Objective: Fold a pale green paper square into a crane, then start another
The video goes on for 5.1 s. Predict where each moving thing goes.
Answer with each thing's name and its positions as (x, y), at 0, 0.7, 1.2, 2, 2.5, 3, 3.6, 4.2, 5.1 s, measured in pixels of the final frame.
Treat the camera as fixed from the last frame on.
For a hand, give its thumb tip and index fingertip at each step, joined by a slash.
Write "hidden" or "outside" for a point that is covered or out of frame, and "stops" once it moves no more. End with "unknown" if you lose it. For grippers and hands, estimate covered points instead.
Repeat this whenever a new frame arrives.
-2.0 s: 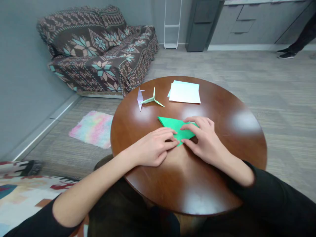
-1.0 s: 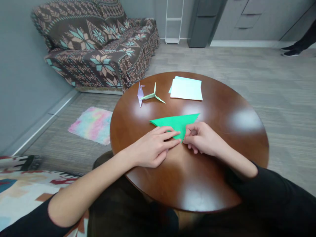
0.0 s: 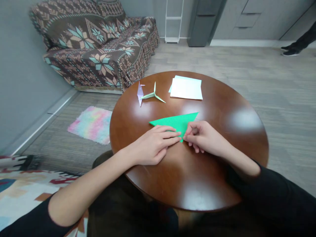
green origami paper: (176, 125) (175, 125) (175, 125) (177, 130) (178, 130) (178, 130) (178, 131) (176, 124) (178, 132)
left hand: (166, 147)/(185, 142) (177, 139)/(180, 140) (171, 144)/(185, 141) (175, 143)/(178, 145) (174, 144)/(174, 145) (175, 143)/(174, 143) (170, 150)/(179, 148) (169, 149)/(182, 141) (164, 154)/(185, 155)
right hand: (184, 140)/(188, 140) (183, 137)/(180, 134) (185, 141)/(179, 133) (182, 143)/(178, 137) (182, 143)/(179, 136) (182, 143)/(179, 136) (183, 145)/(178, 136) (194, 147)/(182, 144) (191, 144)/(179, 135)

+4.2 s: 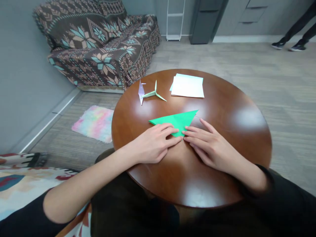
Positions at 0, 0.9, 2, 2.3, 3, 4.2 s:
green origami paper: (176, 122) (179, 130) (178, 131) stops
left hand: (169, 146)/(182, 139) (164, 152)/(185, 152) (168, 157)/(180, 151) (174, 138)/(177, 135) (177, 146)/(181, 126) (179, 141)/(178, 124)
right hand: (194, 145)/(182, 142) (191, 141)/(179, 133) (183, 142)/(176, 130) (184, 143)/(173, 135) (181, 147)/(177, 126) (182, 150)/(181, 127)

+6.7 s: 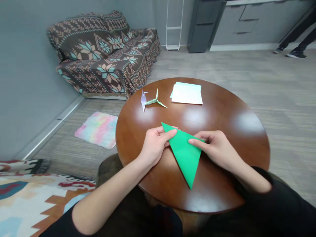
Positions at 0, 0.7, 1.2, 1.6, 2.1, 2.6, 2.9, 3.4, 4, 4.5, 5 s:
green origami paper: (186, 150) (186, 152) (188, 156) (186, 168) (187, 180) (188, 181) (187, 180) (187, 179) (195, 176) (205, 153) (178, 140)
left hand: (179, 131)/(179, 130) (177, 129)/(179, 131) (156, 116)/(161, 119) (181, 133)/(182, 139) (189, 145)/(186, 154) (190, 146)/(188, 152) (190, 146)/(189, 151) (189, 145)/(188, 151) (192, 144)/(188, 147) (192, 154)/(188, 155) (161, 130)/(156, 132)
right hand: (188, 141)/(190, 148) (190, 142)/(191, 150) (191, 146)/(195, 156) (192, 149)/(192, 155) (182, 142)/(186, 145) (183, 142)/(186, 143) (183, 141)/(187, 142) (187, 134)/(188, 138) (190, 132)/(192, 136) (209, 117)/(210, 120) (213, 123)/(212, 130)

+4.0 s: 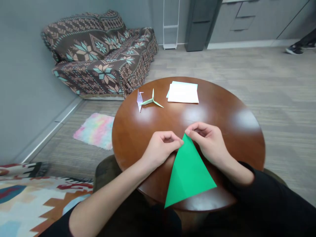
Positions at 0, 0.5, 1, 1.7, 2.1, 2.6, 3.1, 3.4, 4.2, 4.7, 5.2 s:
green origami paper: (189, 176) (200, 153) (173, 140) (179, 163) (180, 161) (178, 162) (182, 157) (183, 158) (184, 156) (183, 155) (182, 172)
left hand: (187, 143)/(183, 147) (187, 153)/(183, 155) (155, 130)/(151, 132) (185, 131)/(178, 133) (183, 130)/(179, 134) (184, 130)/(181, 133) (186, 135)/(181, 136) (186, 139)/(181, 139) (183, 139)/(180, 139) (183, 138)/(178, 140) (184, 135)/(179, 135)
right hand: (185, 132)/(187, 135) (203, 116)/(204, 119) (207, 122)/(206, 129) (174, 150)/(173, 153) (176, 139)/(181, 145) (176, 140)/(182, 147) (180, 136)/(186, 143) (184, 129)/(186, 134) (185, 129)/(186, 133) (189, 124)/(189, 128) (178, 140)/(179, 143)

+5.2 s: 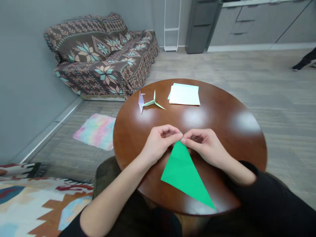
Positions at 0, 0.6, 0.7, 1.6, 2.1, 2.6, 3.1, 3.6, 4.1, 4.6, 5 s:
green origami paper: (184, 174) (184, 176) (187, 177) (187, 175) (183, 163) (182, 167) (185, 168) (170, 145) (149, 136) (182, 158) (180, 161)
left hand: (186, 137)/(181, 137) (179, 128)/(176, 133) (184, 135)/(180, 137) (182, 133)/(178, 136) (182, 133)/(176, 134) (170, 122)/(165, 127) (184, 132)/(175, 138) (163, 117)/(155, 124) (141, 112)/(134, 118) (174, 128)/(168, 129) (171, 128)/(164, 131)
right hand: (180, 142)/(181, 146) (180, 143)/(180, 148) (180, 143)/(181, 147) (179, 138)/(182, 141) (180, 139)/(182, 141) (179, 142)/(182, 144) (180, 138)/(182, 141) (179, 140)/(180, 143) (191, 145)/(191, 149) (174, 136)/(177, 139) (174, 139)/(176, 142)

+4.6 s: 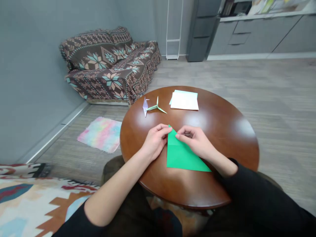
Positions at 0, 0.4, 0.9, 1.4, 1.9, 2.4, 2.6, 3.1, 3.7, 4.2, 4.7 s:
green origami paper: (182, 155) (180, 158) (179, 148) (166, 133) (165, 133) (166, 136) (166, 137) (173, 133) (172, 133) (174, 133) (173, 131)
left hand: (175, 129)/(169, 130) (173, 129)/(167, 132) (177, 136)/(174, 139) (159, 123)/(157, 127) (159, 123)/(154, 130) (156, 123)/(163, 119) (155, 125)/(164, 121) (167, 135)/(170, 131) (165, 132)/(166, 129) (159, 130)/(152, 120) (157, 129)/(155, 128)
right hand: (175, 136)/(177, 139) (175, 139)/(177, 141) (178, 131)/(180, 133) (182, 138)/(182, 140) (175, 144)/(173, 130) (174, 148)/(174, 132) (176, 142)/(174, 135) (182, 129)/(180, 130) (180, 135)/(179, 130) (188, 134)/(192, 131) (190, 131)/(192, 133)

